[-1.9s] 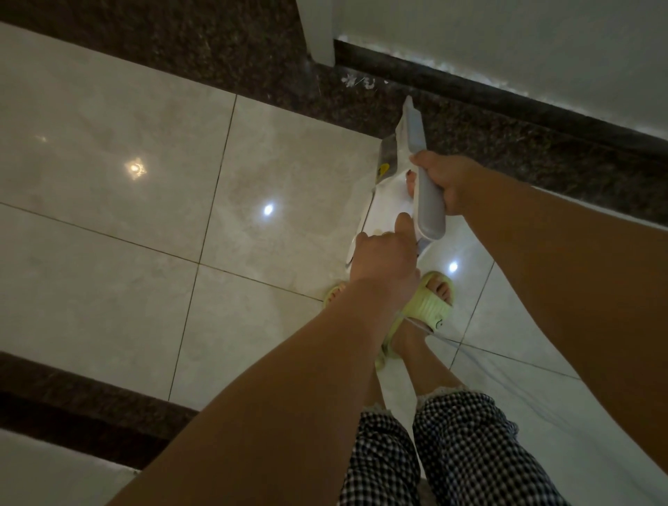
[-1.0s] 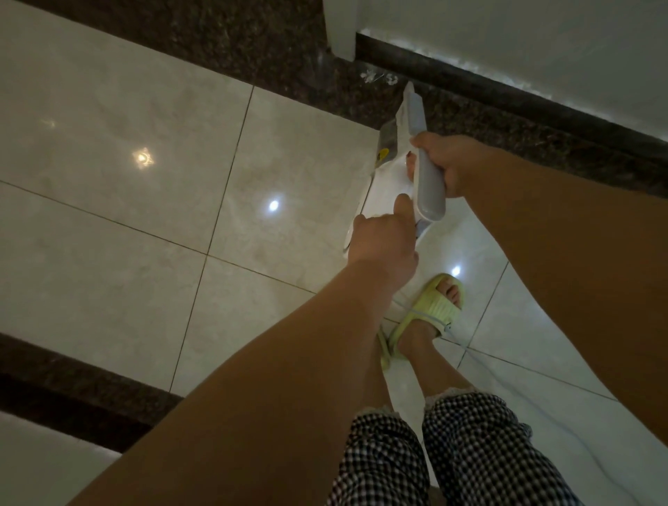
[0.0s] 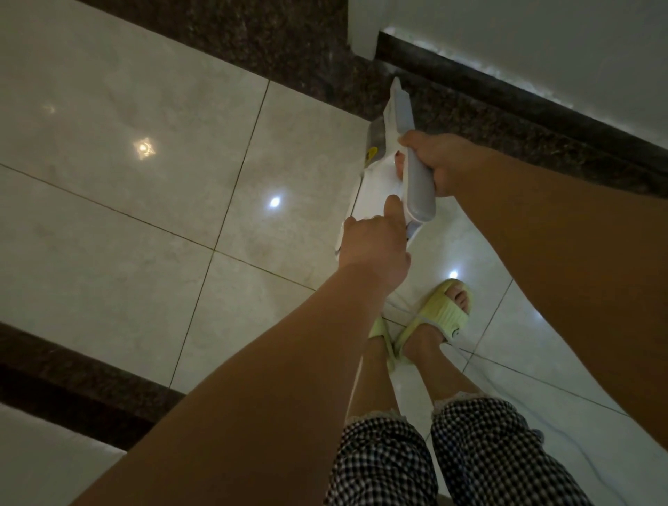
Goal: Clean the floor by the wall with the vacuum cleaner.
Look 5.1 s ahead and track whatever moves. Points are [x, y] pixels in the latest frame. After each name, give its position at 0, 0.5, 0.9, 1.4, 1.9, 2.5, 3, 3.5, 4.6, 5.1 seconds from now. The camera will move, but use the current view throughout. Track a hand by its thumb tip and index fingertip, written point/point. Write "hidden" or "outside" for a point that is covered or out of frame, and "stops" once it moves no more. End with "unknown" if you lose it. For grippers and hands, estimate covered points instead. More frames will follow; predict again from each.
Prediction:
white and gray corded handheld cleaner: [388, 177] [378, 164] [374, 160] [374, 158] [408, 166] [510, 191] [600, 221] outside [629, 349] [578, 351]
left hand: [406, 244]/[395, 203] [395, 229]/[383, 192] [393, 223]/[380, 190] [397, 222]/[381, 192] [423, 231]/[417, 197] [519, 258]/[525, 212] [603, 290]/[612, 246] outside [634, 420]/[643, 377] [575, 415]/[586, 387]
right hand: [389, 138]/[411, 152] [382, 126]/[388, 140] [377, 121]/[384, 134] [376, 118]/[383, 130] [412, 122]/[420, 139] [538, 145]/[528, 168] [632, 180]/[615, 201] outside [651, 312]/[630, 326] [601, 321]/[579, 325]

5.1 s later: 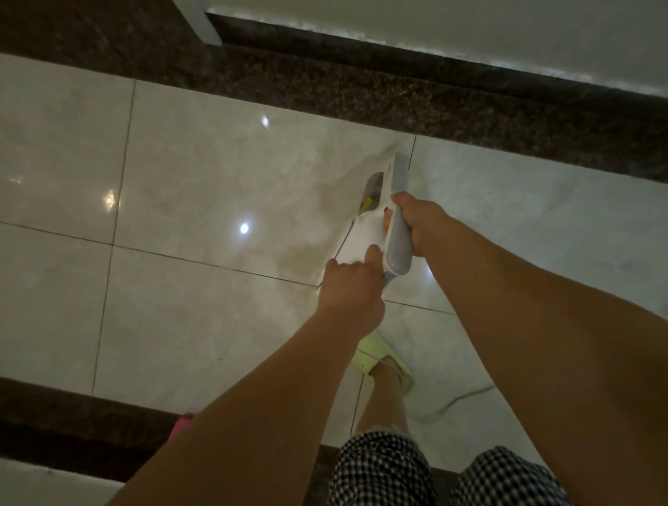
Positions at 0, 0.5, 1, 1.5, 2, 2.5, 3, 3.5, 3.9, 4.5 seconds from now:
white and gray corded handheld cleaner: [374, 227] [431, 187] [541, 157] [632, 146] outside outside outside outside outside outside
left hand: [376, 286]/[377, 255] [432, 243]/[434, 211] [560, 215]/[556, 175] [658, 205]/[652, 163] outside outside outside outside outside outside
right hand: [387, 196]/[387, 212] [447, 151]/[443, 172] [551, 120]/[538, 146] [650, 108]/[639, 130] outside outside outside outside outside outside

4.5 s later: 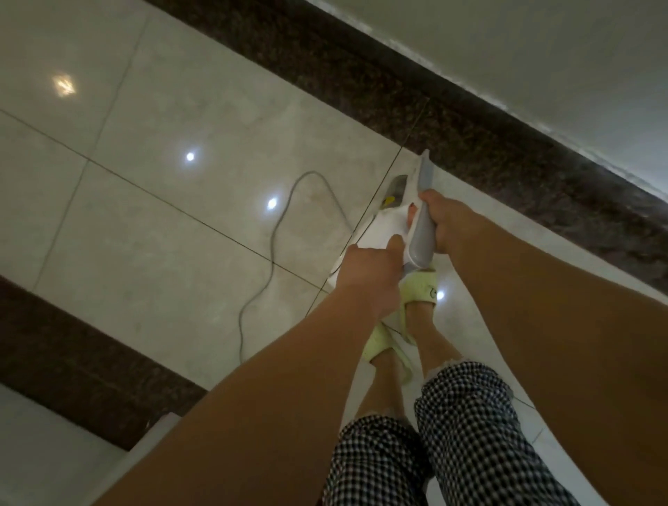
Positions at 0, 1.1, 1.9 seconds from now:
white and gray corded handheld cleaner: [395, 220] [563, 241] outside
left hand: [394, 280]/[398, 246] [571, 303]/[578, 261] outside
right hand: [416, 193]/[411, 208] [588, 213]/[575, 230] outside

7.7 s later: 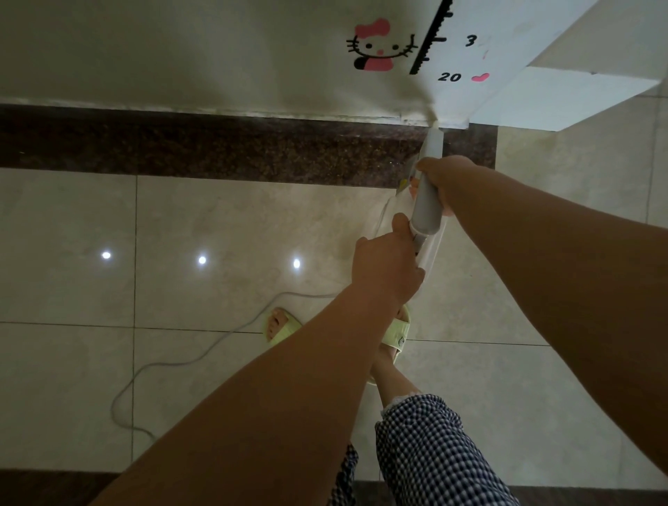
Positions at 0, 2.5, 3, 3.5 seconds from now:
white and gray corded handheld cleaner: [416, 203] [358, 205] [350, 206] [338, 208]
left hand: [420, 259]/[406, 228] [366, 260]/[348, 230] [355, 260]/[339, 231] [347, 264]/[329, 232]

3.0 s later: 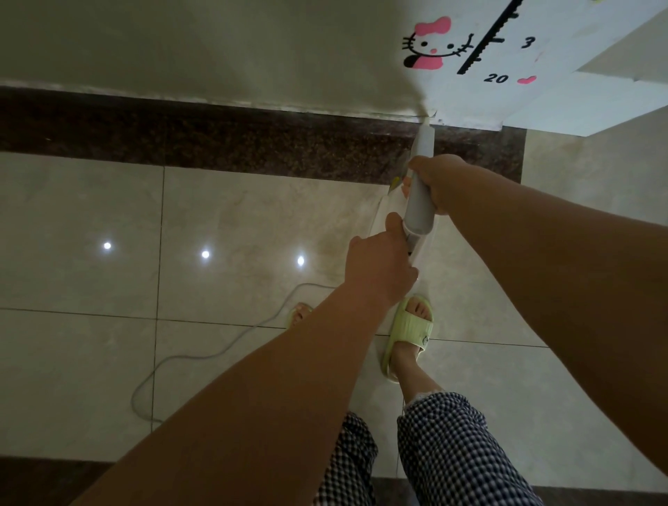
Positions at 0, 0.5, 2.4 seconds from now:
white and gray corded handheld cleaner: [408, 203] [397, 205] [361, 207]
left hand: [414, 257]/[399, 228] [406, 261]/[389, 229] [372, 262]/[354, 231]

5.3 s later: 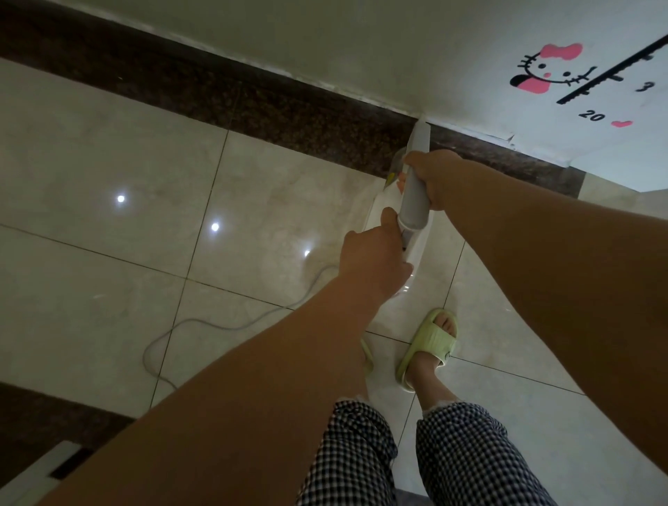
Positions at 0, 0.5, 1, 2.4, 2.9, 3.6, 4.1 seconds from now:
white and gray corded handheld cleaner: [405, 198] [397, 197] [383, 193] [339, 160] [290, 147] [268, 143] [334, 180]
left hand: [411, 257]/[395, 223] [403, 253]/[387, 219] [389, 249]/[374, 217] [322, 214]/[316, 179] [269, 198]/[264, 161] [247, 193]/[240, 158] [306, 219]/[311, 185]

